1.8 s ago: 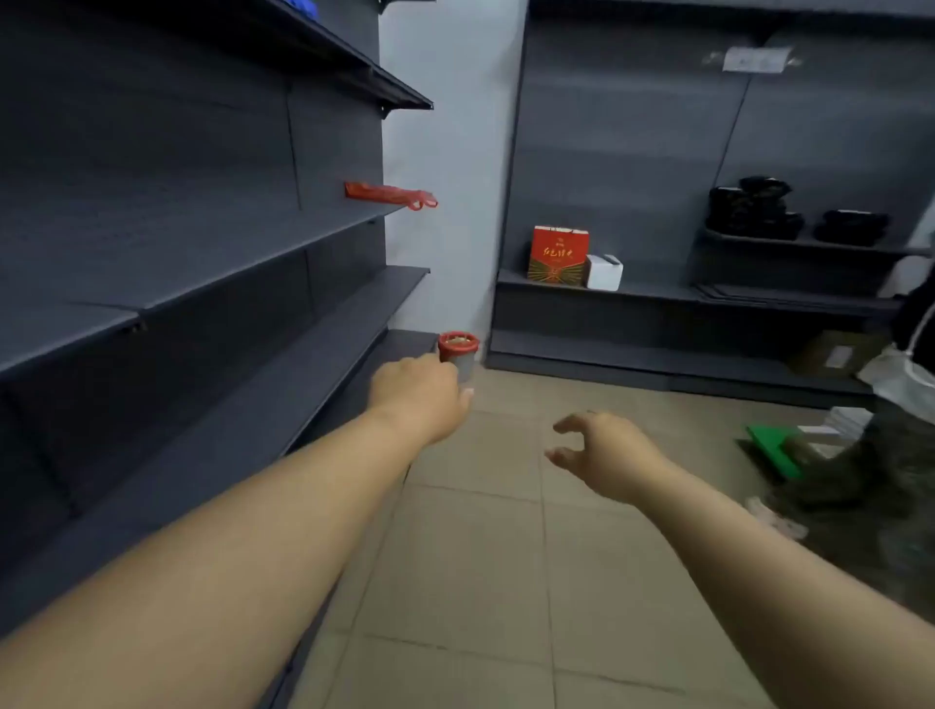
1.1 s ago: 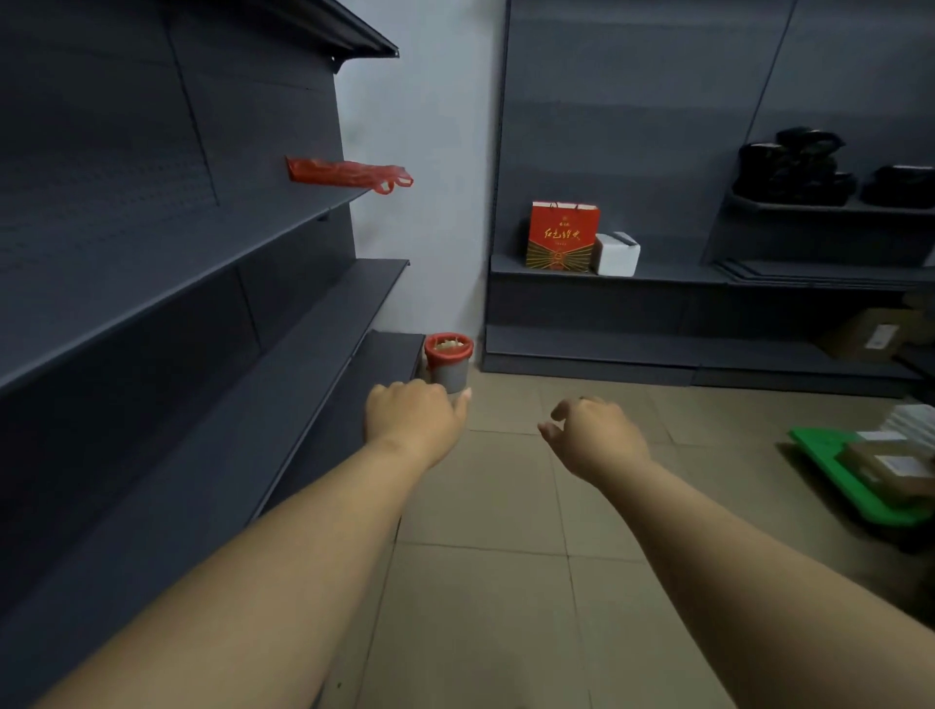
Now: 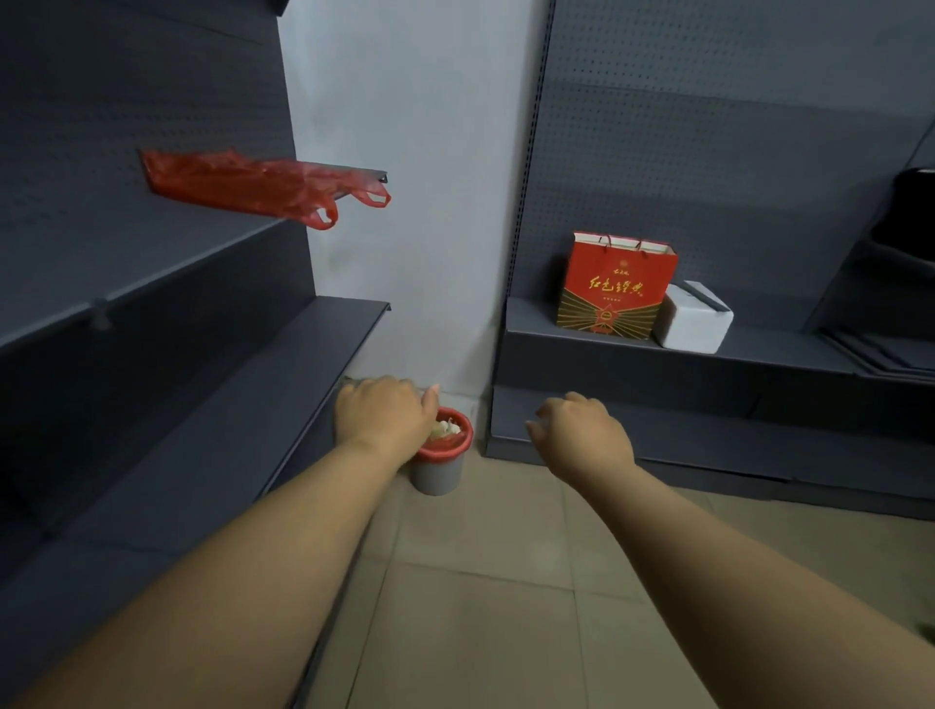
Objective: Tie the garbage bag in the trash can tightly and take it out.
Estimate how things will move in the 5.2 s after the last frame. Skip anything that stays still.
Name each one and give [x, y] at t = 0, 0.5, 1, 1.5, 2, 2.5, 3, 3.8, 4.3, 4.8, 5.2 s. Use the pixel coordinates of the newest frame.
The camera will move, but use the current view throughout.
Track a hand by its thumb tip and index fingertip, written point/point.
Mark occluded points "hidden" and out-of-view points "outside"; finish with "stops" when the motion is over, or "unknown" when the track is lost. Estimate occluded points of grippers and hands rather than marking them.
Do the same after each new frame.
left hand: [433, 381]/[405, 402] [435, 290]/[417, 306] [433, 281]/[420, 295] [408, 351]/[400, 367] [396, 431]/[390, 446] [393, 441]/[404, 449] [398, 439]/[418, 445] [411, 422]/[414, 424] [404, 425]/[403, 423] [409, 423]/[412, 425] [404, 426]/[401, 435]
right hand: [532, 414]/[540, 415] [494, 312]/[500, 314] [473, 284]/[472, 286] [458, 340]/[457, 341] [453, 399]/[452, 400] [456, 407]/[455, 405] [461, 409]/[460, 407] [474, 419]/[473, 423] [464, 432]/[462, 433] [462, 409]/[462, 407] [459, 399]/[464, 406]

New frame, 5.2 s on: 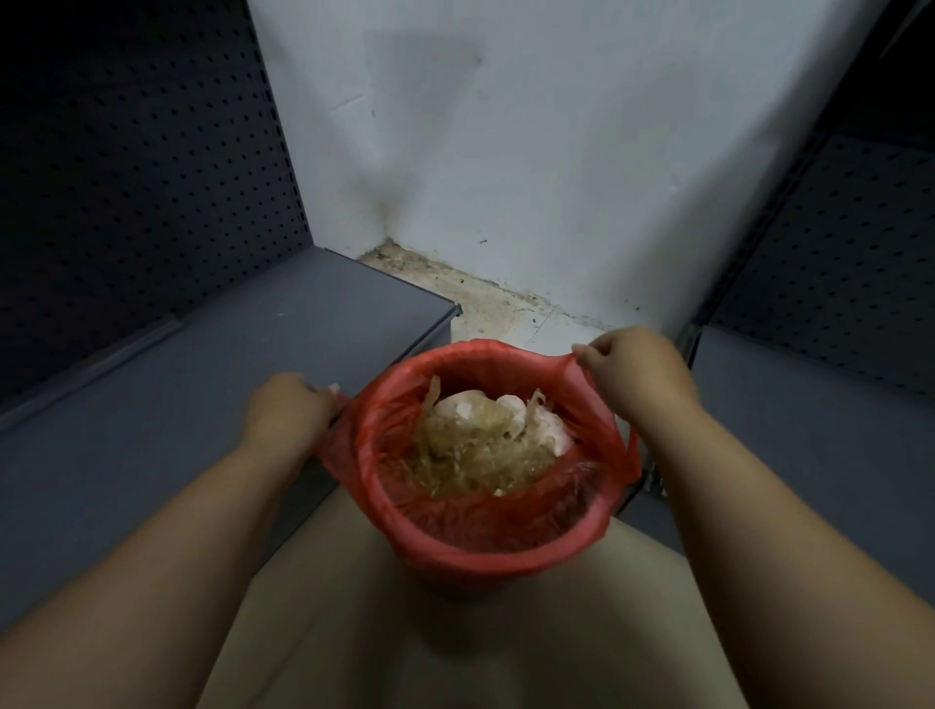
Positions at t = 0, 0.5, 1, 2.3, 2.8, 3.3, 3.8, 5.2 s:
filled red garbage bag: [484, 458] [483, 456] [477, 463] [479, 466] [481, 465] [462, 460] [458, 474] [452, 486]
left hand: [337, 384]/[327, 411] [375, 303]/[384, 339] [389, 353]/[375, 385] [569, 376]/[580, 395] [536, 359]/[522, 363] [481, 328]/[503, 316] [477, 366]/[472, 402] [408, 343]/[423, 375]
right hand: [574, 341]/[584, 374] [566, 375]/[577, 392] [577, 438]/[562, 407] [522, 295]/[526, 291] [498, 347]/[515, 359] [517, 329]/[515, 328] [499, 394]/[489, 387] [572, 339]/[554, 374]

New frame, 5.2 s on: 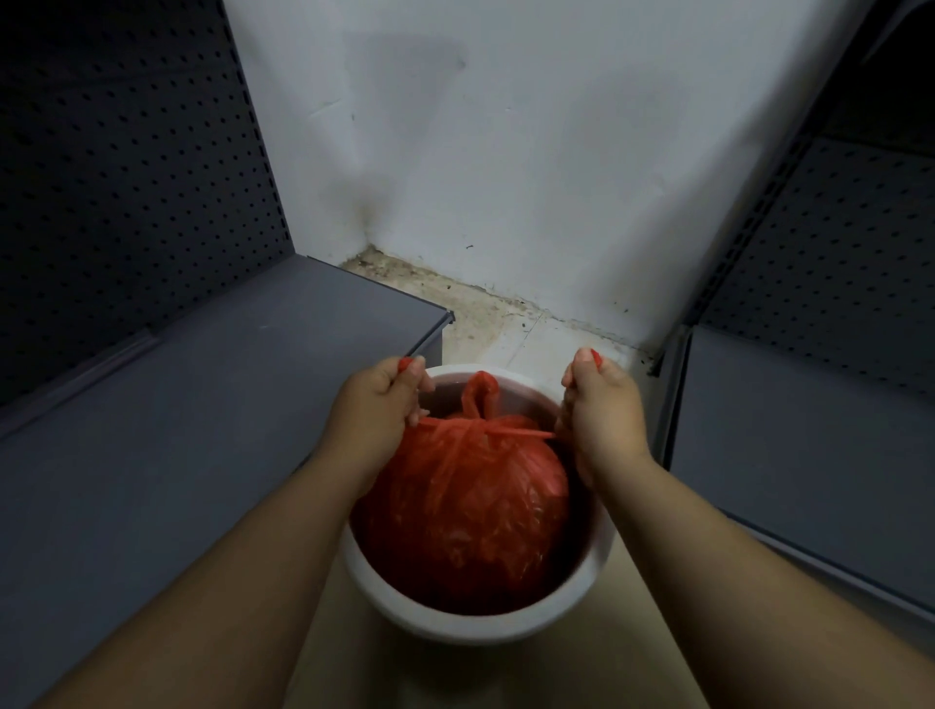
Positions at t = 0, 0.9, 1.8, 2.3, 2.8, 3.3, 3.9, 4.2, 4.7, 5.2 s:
filled red garbage bag: [467, 504] [488, 522] [472, 520] [475, 528] [473, 529] [473, 523] [463, 520] [464, 487] [473, 462] [665, 54]
left hand: [414, 354]/[432, 388] [539, 411]/[541, 400] [469, 395]/[496, 379] [483, 416]/[492, 422] [484, 391]/[487, 424] [457, 400]/[457, 421] [424, 375]/[423, 409] [398, 404]/[400, 378] [387, 366]/[398, 380] outside
right hand: [583, 345]/[567, 382] [488, 337]/[498, 336] [478, 413]/[476, 420] [489, 423]/[488, 430] [484, 433]/[480, 429] [505, 446]/[512, 470] [474, 440]/[462, 438] [480, 413]/[471, 415] [500, 391]/[491, 383] outside

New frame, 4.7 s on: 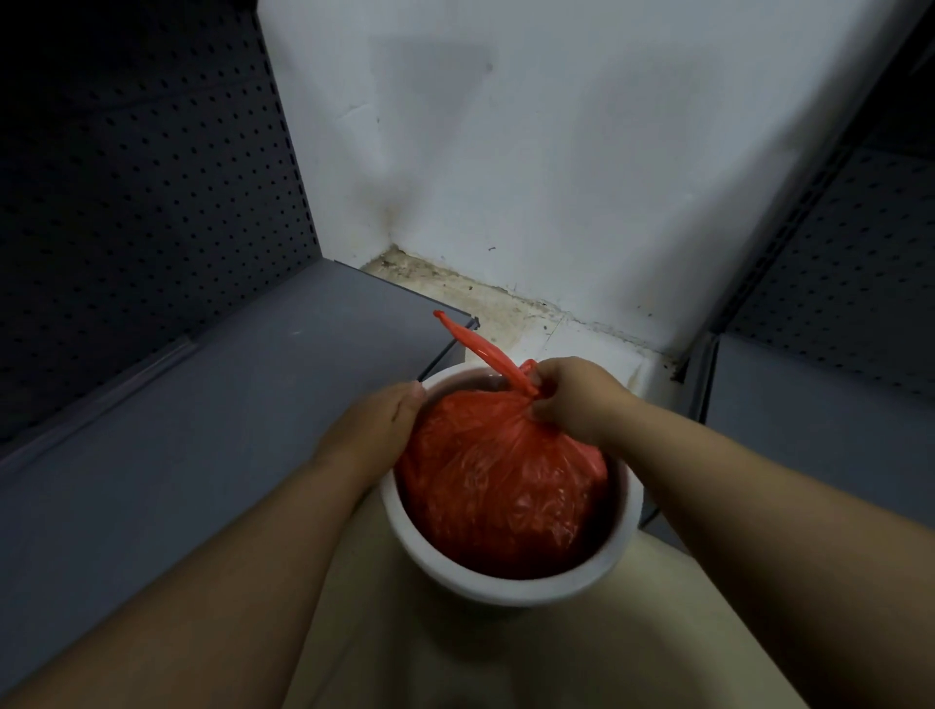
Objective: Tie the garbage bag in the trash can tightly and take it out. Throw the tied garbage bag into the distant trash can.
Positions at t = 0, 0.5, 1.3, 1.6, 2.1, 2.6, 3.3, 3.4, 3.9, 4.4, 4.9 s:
filled red garbage bag: [504, 479] [609, 365] hidden hidden hidden hidden hidden hidden hidden hidden hidden
left hand: [420, 383]/[429, 393] outside/[460, 12] unknown
right hand: [530, 409]/[523, 403] outside/[768, 7] unknown

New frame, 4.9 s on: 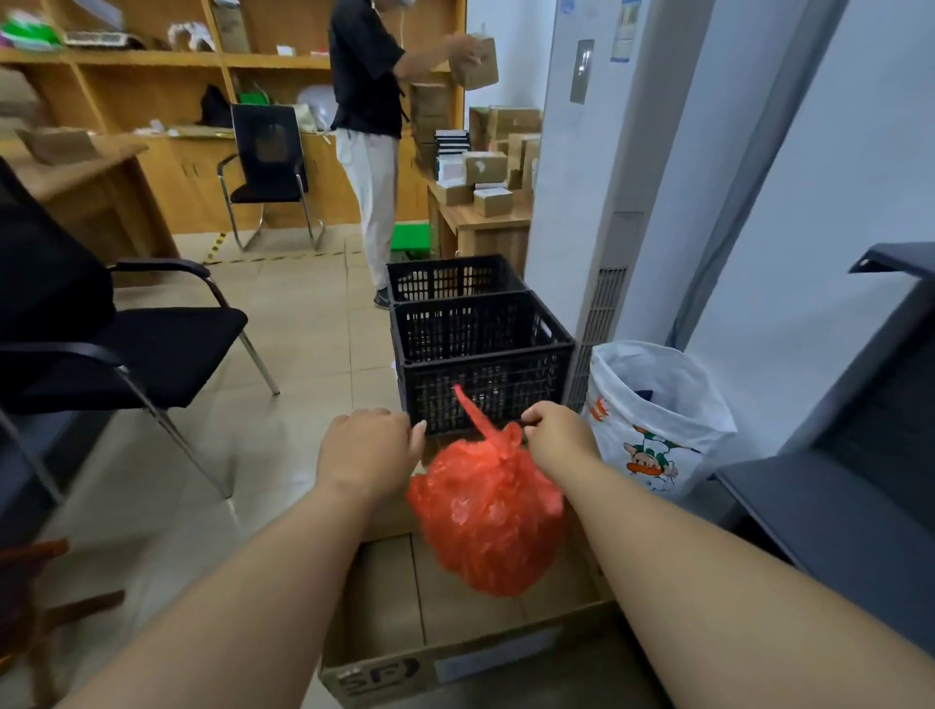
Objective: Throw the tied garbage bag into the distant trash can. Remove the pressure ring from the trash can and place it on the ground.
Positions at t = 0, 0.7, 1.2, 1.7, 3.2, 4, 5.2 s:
filled red garbage bag: [489, 512] [544, 610] hidden hidden hidden hidden hidden
left hand: [423, 416]/[401, 434] [724, 396]/[680, 412] unknown
right hand: [532, 426]/[519, 418] [857, 476]/[832, 474] unknown

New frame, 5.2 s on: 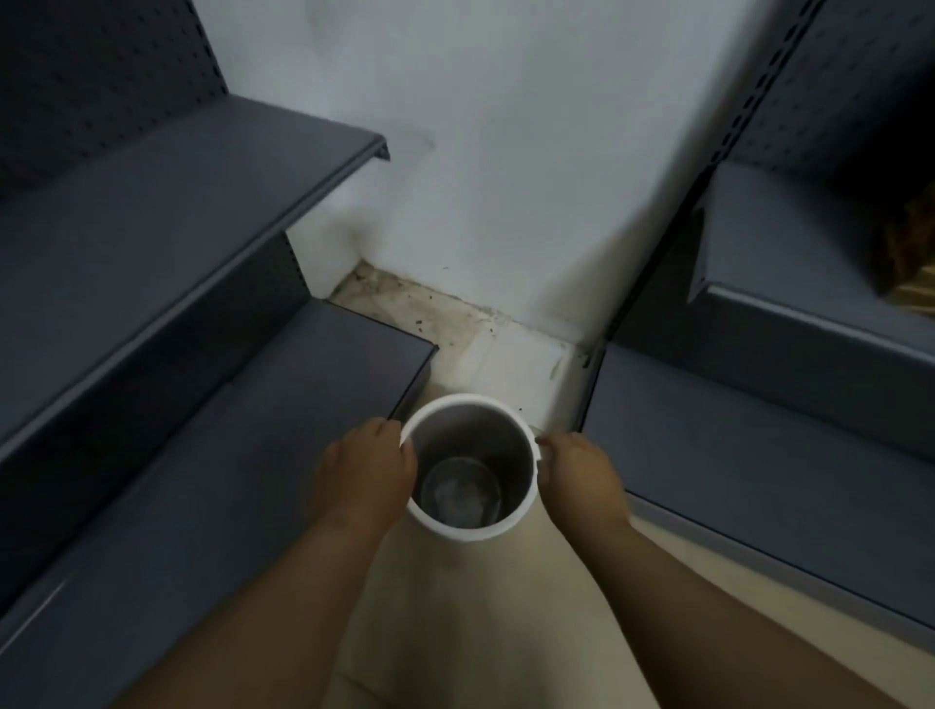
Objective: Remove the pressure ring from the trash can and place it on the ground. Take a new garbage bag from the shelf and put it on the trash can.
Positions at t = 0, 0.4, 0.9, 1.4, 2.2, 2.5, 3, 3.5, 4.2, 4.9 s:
white plastic pressure ring: [467, 466] [467, 466] [468, 469] [463, 471] [507, 478] [588, 558] [583, 607] [567, 594] hidden hidden
left hand: [405, 430]/[398, 434] [406, 454]/[397, 447] [403, 457]/[400, 448] [398, 453]/[400, 444] [422, 434]/[421, 449] [462, 442]/[464, 447] [468, 452]/[462, 434] [458, 449]/[451, 431] outside unknown
right hand: [535, 456]/[527, 442] [519, 459]/[528, 448] [534, 464]/[535, 461] [534, 465]/[534, 467] [580, 454]/[577, 446] [627, 483]/[625, 475] [611, 543]/[606, 533] [604, 530]/[604, 510] [579, 55]/[571, 20] unknown

